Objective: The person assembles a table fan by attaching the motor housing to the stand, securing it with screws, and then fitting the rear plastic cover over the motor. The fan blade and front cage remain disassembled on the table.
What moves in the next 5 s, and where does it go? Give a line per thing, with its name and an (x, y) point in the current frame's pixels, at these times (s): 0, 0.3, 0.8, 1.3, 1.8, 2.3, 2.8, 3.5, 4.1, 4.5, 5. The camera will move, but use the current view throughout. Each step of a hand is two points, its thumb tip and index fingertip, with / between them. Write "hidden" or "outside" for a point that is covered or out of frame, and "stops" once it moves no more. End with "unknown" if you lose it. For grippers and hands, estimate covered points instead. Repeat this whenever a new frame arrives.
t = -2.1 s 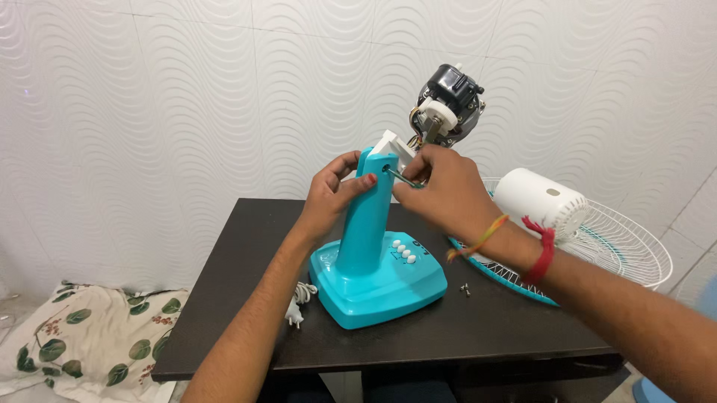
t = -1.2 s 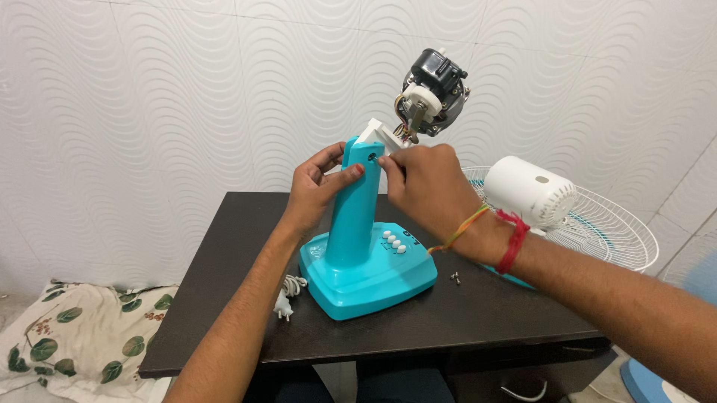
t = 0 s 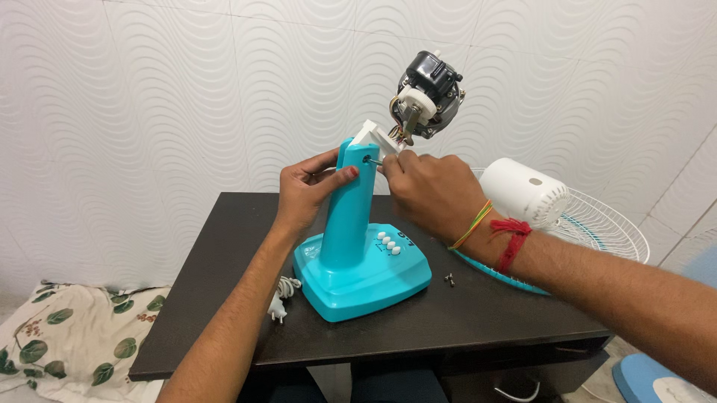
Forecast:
green-handled screwdriver: (382, 163) (382, 164) (380, 166) (467, 122) (463, 93) (415, 57) (395, 57) (391, 65) (406, 193) (398, 193) (397, 189)
grey and black fan motor assembly: (429, 94) (429, 94) (429, 94) (429, 94) (427, 87) (380, 67) (366, 69) (364, 71) (367, 78) (374, 75) (365, 73)
left hand: (352, 173)/(349, 151) (351, 174)/(349, 149) (353, 171)/(349, 148) (361, 172)/(350, 150) (361, 172)/(351, 151) (358, 171)/(349, 149) (356, 168)/(340, 131) (398, 135)/(385, 120) (398, 135)/(386, 133) (400, 135)/(386, 134) (398, 127)/(386, 132)
right hand: (395, 176)/(396, 164) (384, 169)/(393, 182) (383, 165)/(384, 184) (409, 165)/(465, 89) (399, 146)/(427, 57) (386, 127)/(383, 21) (370, 120)/(367, 14) (383, 135)/(389, 12) (397, 198)/(401, 185) (388, 195)/(392, 183) (386, 194)/(393, 178)

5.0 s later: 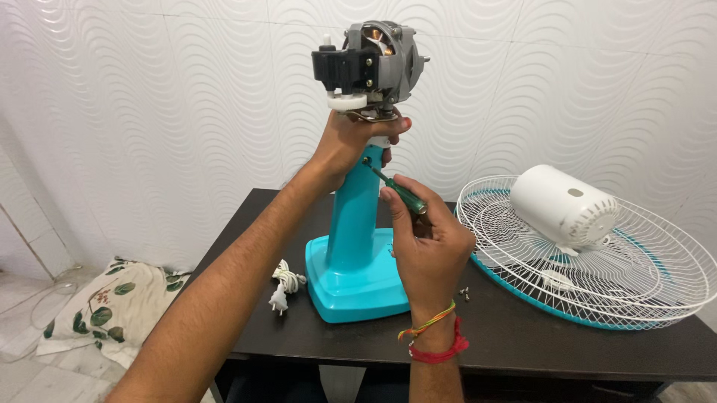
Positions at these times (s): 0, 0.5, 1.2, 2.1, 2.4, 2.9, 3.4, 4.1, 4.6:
green-handled screwdriver: (399, 189) (399, 189) (396, 189) (387, 180) stops
right hand: (386, 194)/(396, 177) (385, 194)/(396, 179) (385, 193)/(407, 176) (400, 204)/(404, 173) (392, 197)/(401, 178) (397, 198)/(406, 178) (400, 197)/(410, 198) (401, 200)/(410, 183) (401, 201)/(403, 177)

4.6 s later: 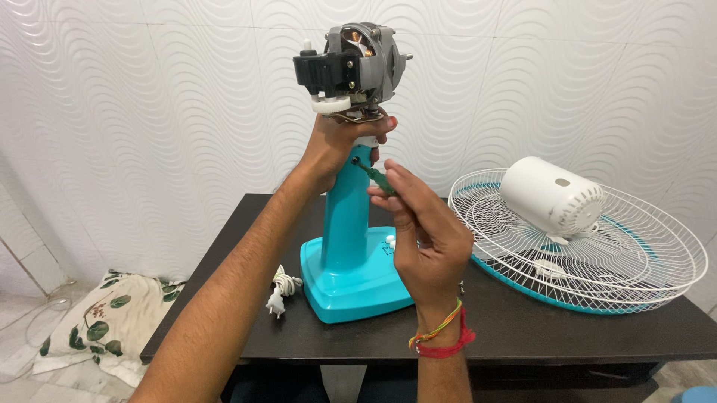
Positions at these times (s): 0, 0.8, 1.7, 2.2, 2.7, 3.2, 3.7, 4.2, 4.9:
right hand: (389, 198)/(390, 174) (376, 203)/(378, 180) (377, 207)/(377, 181) (378, 206)/(380, 187) (379, 203)/(396, 197) (376, 205)/(387, 195) (379, 201)/(380, 187) (374, 202)/(383, 189) (368, 205)/(383, 192)

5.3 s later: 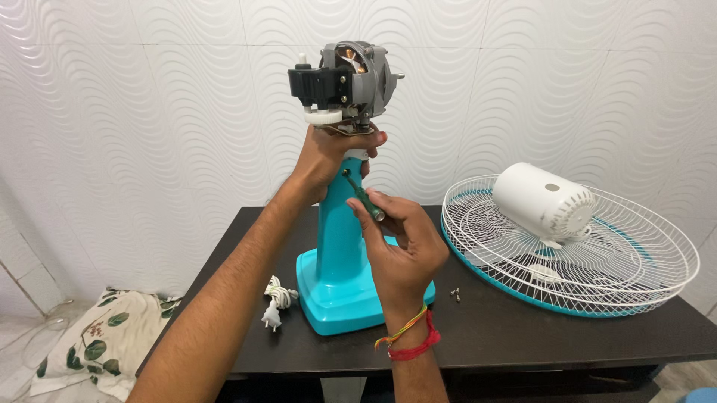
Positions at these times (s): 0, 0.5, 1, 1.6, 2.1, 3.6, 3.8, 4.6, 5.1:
right hand: (355, 207)/(370, 196) (361, 204)/(377, 195) (359, 207)/(376, 195) (360, 209)/(372, 198) (363, 210)/(374, 200) (378, 215)/(367, 186) (370, 217)/(366, 193) (377, 210)/(385, 189) (362, 215)/(371, 188)

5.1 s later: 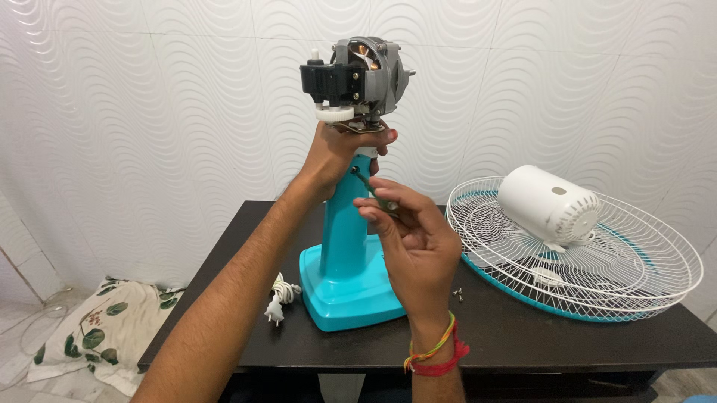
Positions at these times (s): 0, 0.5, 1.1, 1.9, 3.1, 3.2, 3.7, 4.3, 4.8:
right hand: (372, 212)/(382, 185) (371, 211)/(383, 211) (371, 215)/(377, 192) (376, 207)/(390, 203) (360, 217)/(367, 194) (365, 219)/(368, 194) (378, 213)/(385, 192) (388, 198)/(395, 197) (388, 204)/(392, 178)

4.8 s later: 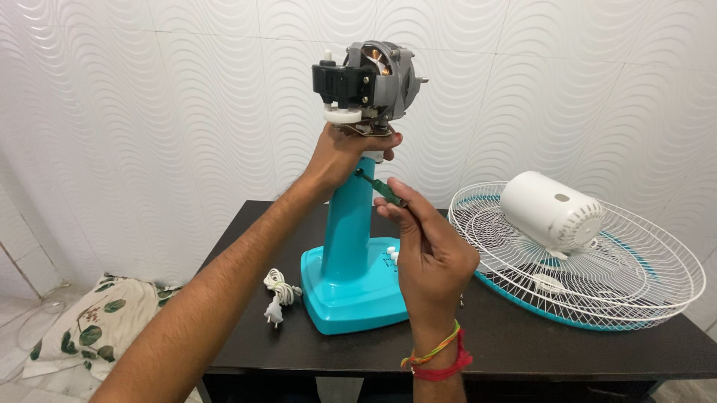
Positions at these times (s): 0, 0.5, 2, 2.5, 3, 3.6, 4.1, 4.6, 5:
green-handled screwdriver: (383, 189) (386, 191) (412, 194) (438, 218) (445, 245) (441, 253) (440, 273) stops
grey and black fan motor assembly: (367, 83) (367, 82) (405, 97) (413, 104) (416, 103) (418, 103) (419, 101) (421, 101) (428, 96)
left hand: (398, 140)/(391, 139) (395, 138)/(393, 137) (392, 151)/(395, 158) (395, 160)/(397, 162) (394, 161)/(397, 160) (401, 162)/(396, 156) (369, 113)/(392, 153) (358, 125)/(387, 140) (362, 143)/(370, 146)
right hand: (394, 208)/(399, 181) (392, 203)/(405, 189) (431, 201)/(442, 188) (469, 200)/(475, 189) (458, 206)/(455, 205) (453, 258)/(460, 245) (441, 280)/(446, 268) (438, 265)/(440, 254) (447, 144)/(461, 100)

